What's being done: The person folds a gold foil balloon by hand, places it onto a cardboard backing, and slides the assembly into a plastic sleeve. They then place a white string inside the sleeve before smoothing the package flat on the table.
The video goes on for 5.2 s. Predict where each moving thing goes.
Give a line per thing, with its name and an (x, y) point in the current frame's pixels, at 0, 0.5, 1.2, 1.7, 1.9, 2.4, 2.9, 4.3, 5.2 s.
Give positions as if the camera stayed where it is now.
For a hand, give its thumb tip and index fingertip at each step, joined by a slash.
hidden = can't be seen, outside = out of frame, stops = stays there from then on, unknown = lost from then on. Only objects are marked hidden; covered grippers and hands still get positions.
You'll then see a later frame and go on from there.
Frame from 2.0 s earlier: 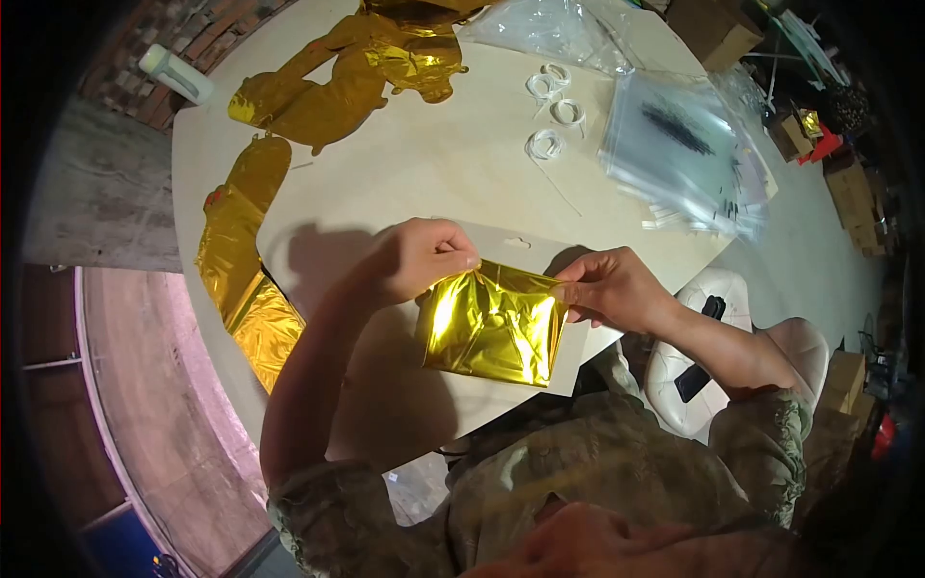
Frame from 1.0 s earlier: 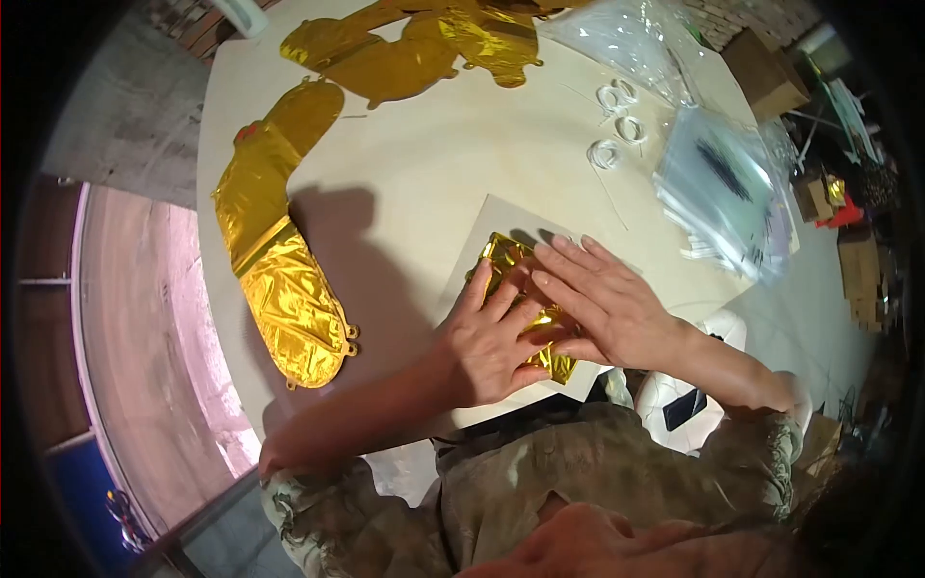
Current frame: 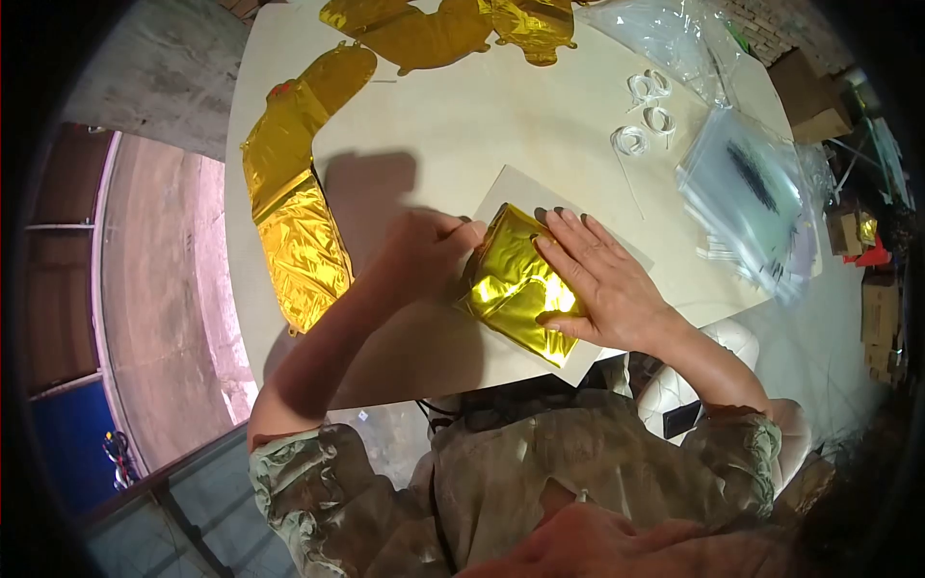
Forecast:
folded gold foil balloon: (523, 285) (534, 285) (545, 291) (544, 268) (545, 240) (482, 217) (427, 224) (335, 239) (358, 242)
cardboard backing card: (543, 275) (543, 275) (551, 286) (555, 268) (551, 235) (487, 210) (433, 219) (339, 235) (364, 245)
clear plastic sleeve: hidden hidden hidden hidden hidden (744, 194) (747, 194) (574, 282) (553, 258)
left hand: (477, 244)/(466, 251) (512, 346)/(523, 274) (505, 348)/(525, 273) (508, 332)/(474, 232) (453, 272)/(476, 229) (448, 263)/(452, 242) (385, 264)/(380, 253) (306, 277)/(303, 253) (327, 272)/(334, 253)
right hand: (548, 320)/(544, 237) (548, 315)/(547, 230) (575, 243)/(599, 223) (592, 264)/(594, 233) (597, 246)/(607, 221) (780, 154)/(776, 140) (756, 222)/(754, 189) (606, 283)/(563, 255) (534, 274)/(493, 268)

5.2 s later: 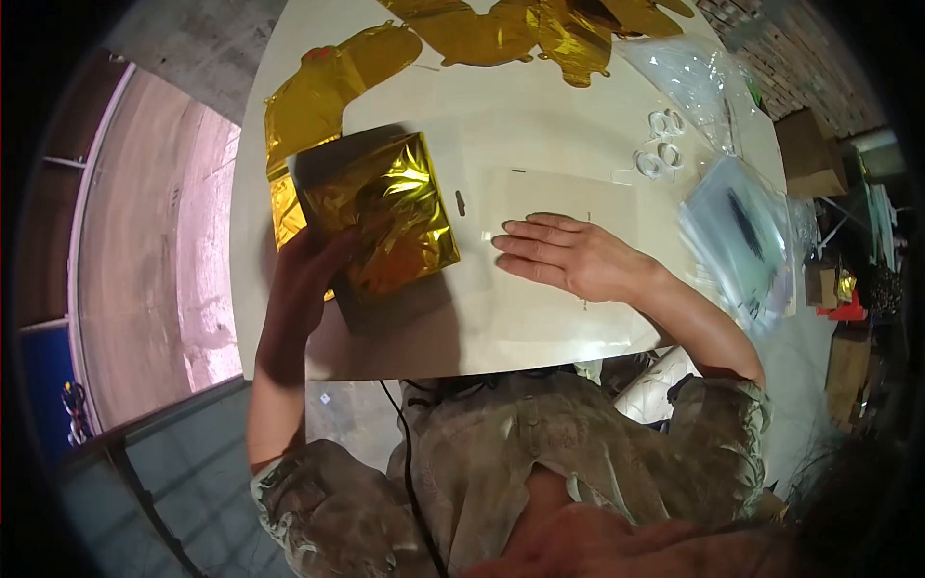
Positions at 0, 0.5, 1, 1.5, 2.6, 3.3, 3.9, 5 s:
folded gold foil balloon: (382, 214) (369, 219) (285, 199) (388, 229) (427, 265) (426, 273) (433, 268) (461, 280)
cardboard backing card: (386, 218) (371, 225) (307, 207) (391, 233) (430, 269) (431, 272) (436, 268) (460, 285)
clear plastic sleeve: (564, 260) (557, 257) (541, 213) (563, 266) (562, 274) (549, 281) (544, 284) (542, 290)
left hand: (347, 237)/(353, 221) (334, 241)/(343, 224) (254, 231)/(269, 205) (352, 247)/(360, 231) (392, 263)/(402, 254) (393, 276)/(399, 268) (397, 270)/(398, 266) (439, 275)/(436, 276)
right hand: (544, 272)/(509, 260) (554, 201)/(556, 137) (626, 270)/(616, 247) (542, 275)/(509, 258) (529, 275)/(505, 271) (546, 277)/(511, 271) (527, 263)/(517, 258) (528, 287)/(519, 277)

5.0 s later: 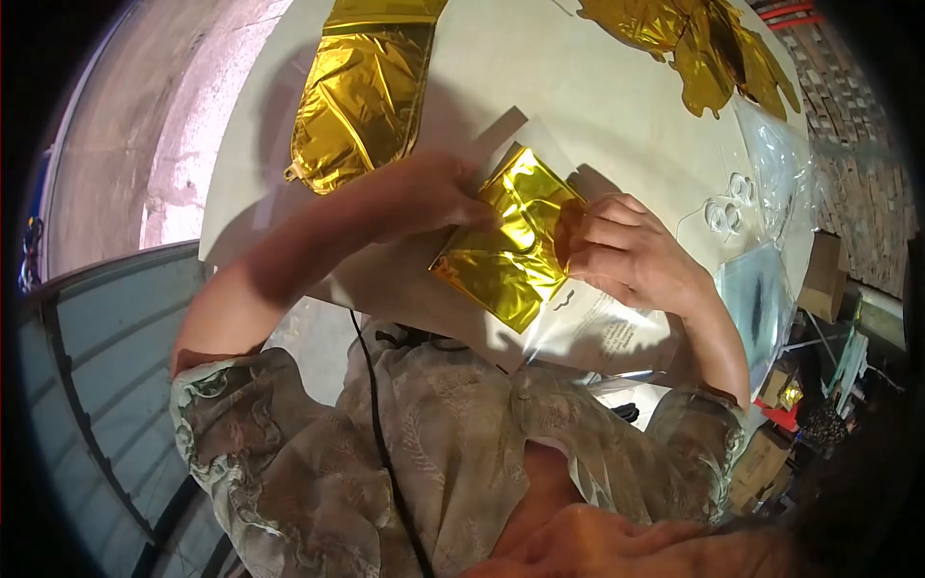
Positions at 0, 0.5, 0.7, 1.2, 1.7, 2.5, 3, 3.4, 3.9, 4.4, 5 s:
folded gold foil balloon: (509, 238) (519, 229) (519, 231) (531, 208) (546, 213) (561, 240) (583, 234) (575, 249) (578, 236) (523, 211) (533, 245)
cardboard backing card: (506, 243) (513, 234) (515, 235) (522, 212) (548, 217) (567, 249) (580, 238) (570, 252) (569, 243) (524, 218) (527, 254)
clear plastic sleeve: (593, 289) (589, 285) (590, 286) (592, 274) (608, 271) (596, 266) (593, 243) (603, 264) (616, 267) (636, 277) (654, 308)
left hand: (490, 222)/(479, 220) (496, 217)/(494, 214) (499, 216)/(499, 212) (507, 193)/(502, 195) (517, 199)/(509, 199) (539, 232)/(529, 220) (551, 241)/(542, 228) (539, 252)/(535, 239) (546, 236)/(547, 234) (476, 212)/(477, 206) (483, 244)/(478, 222)
right hand: (579, 279)/(577, 266) (566, 300)/(571, 281) (551, 329)/(554, 311) (559, 313)/(564, 300) (568, 309)/(634, 199) (549, 305)/(607, 185) (670, 243)/(730, 196) (693, 245)/(679, 239) (685, 250)/(667, 261) (712, 277)/(715, 275) (646, 228)/(654, 209)

